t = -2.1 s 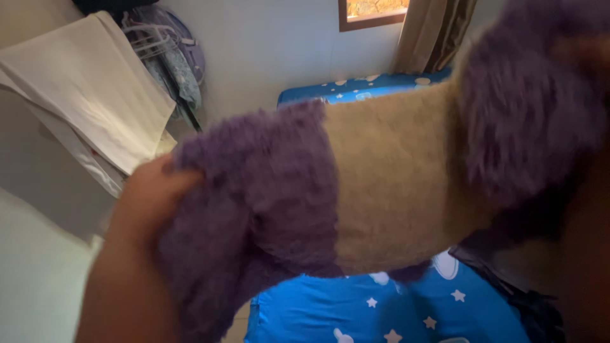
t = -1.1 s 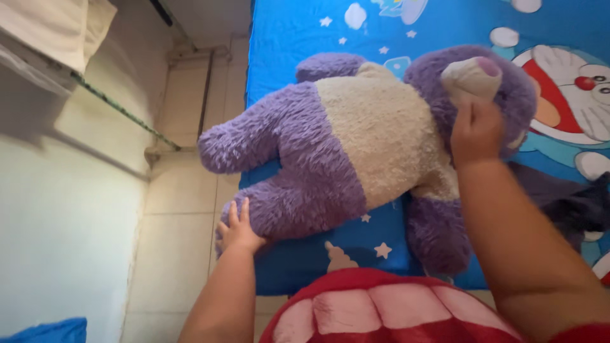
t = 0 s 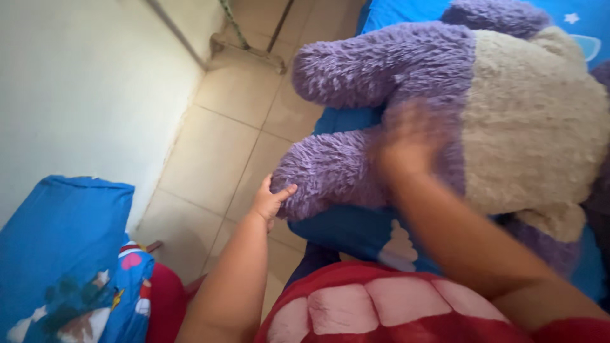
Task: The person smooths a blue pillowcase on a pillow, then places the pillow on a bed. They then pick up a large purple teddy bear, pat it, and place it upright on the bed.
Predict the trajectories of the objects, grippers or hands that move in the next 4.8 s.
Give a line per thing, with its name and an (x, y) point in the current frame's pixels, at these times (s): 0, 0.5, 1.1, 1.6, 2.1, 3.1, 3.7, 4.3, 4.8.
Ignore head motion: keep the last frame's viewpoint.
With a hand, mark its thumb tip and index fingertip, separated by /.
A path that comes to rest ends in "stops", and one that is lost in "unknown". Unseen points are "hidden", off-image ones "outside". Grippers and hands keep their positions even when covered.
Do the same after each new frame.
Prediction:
large purple teddy bear: (505, 124) (510, 121) (494, 112) (496, 115) (488, 123) (504, 116) (523, 96) (546, 99) (516, 108)
left hand: (295, 188)/(278, 173) (280, 147)/(274, 143) (443, 152)/(464, 121) (368, 57)/(361, 39) (356, 52)/(344, 46) (348, 70)/(331, 56) (462, 102)/(451, 66) (510, 95)/(506, 63) (486, 97)/(485, 67)
right hand: (379, 144)/(395, 113) (446, 95)/(459, 69) (439, 133)/(466, 101) (444, 126)/(461, 101) (446, 125)/(464, 101) (451, 113)/(467, 91) (504, 252)/(536, 227) outside (485, 179)/(498, 139)

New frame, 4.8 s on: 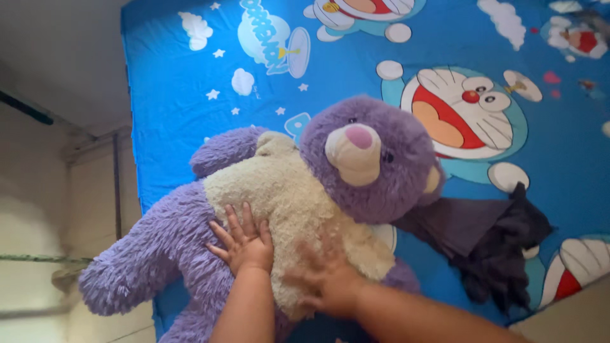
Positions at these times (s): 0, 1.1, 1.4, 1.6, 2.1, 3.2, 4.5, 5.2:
large purple teddy bear: (286, 224) (282, 225) (280, 215) (271, 224) (278, 239) (254, 304) (259, 307) outside
left hand: (266, 224)/(247, 206) (270, 229)/(252, 209) (269, 234)/(251, 215) (264, 228)/(244, 208) (276, 267)/(246, 235) (220, 300)/(199, 267) outside outside
right hand: (302, 313)/(284, 270) (250, 161)/(261, 156) (227, 244)/(219, 234) (303, 152)/(325, 121) (347, 171)/(360, 138) (267, 283)/(258, 280) (322, 262)/(309, 229) (557, 330)/(532, 283)

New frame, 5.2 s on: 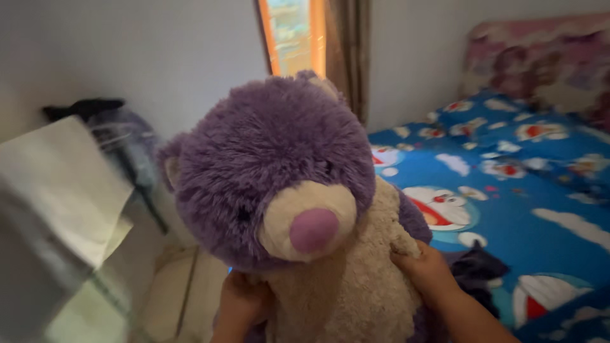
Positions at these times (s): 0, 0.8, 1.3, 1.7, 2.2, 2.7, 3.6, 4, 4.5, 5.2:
large purple teddy bear: (324, 262) (588, 240) outside outside (609, 165) (525, 203) (531, 225) (512, 213) (530, 218) (481, 129)
left hand: (266, 281)/(258, 258) (554, 244)/(530, 218) outside outside/(600, 146) outside/(606, 92) (538, 162)/(524, 152) (535, 165)/(516, 160) (520, 171)/(499, 171) (513, 195)/(495, 196) (520, 120)/(502, 119)
right hand: (393, 255)/(391, 245) outside outside outside outside outside/(607, 188) (577, 161)/(567, 163) (557, 167)/(546, 168) (576, 184)/(565, 185) (574, 119)/(561, 113)

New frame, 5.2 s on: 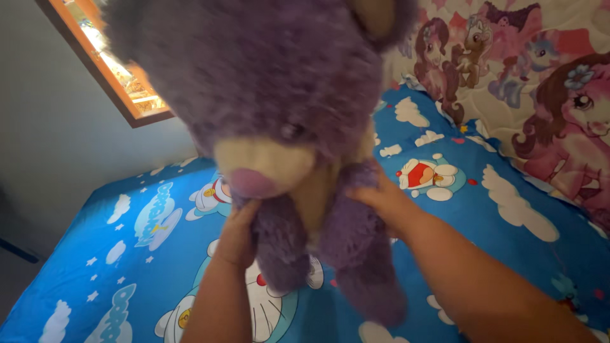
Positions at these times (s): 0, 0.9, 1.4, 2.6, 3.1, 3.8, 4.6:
large purple teddy bear: (300, 167) (296, 79) (306, 108) stops
left hand: (257, 200)/(257, 185) (246, 29)/(208, 27) (269, 211)/(259, 212) (245, 341)/(247, 339) outside outside outside
right hand: (351, 195)/(364, 163) (340, 19)/(376, 1) (377, 138)/(390, 133) (426, 306)/(426, 308) (417, 304)/(413, 304) (457, 329)/(452, 329) outside

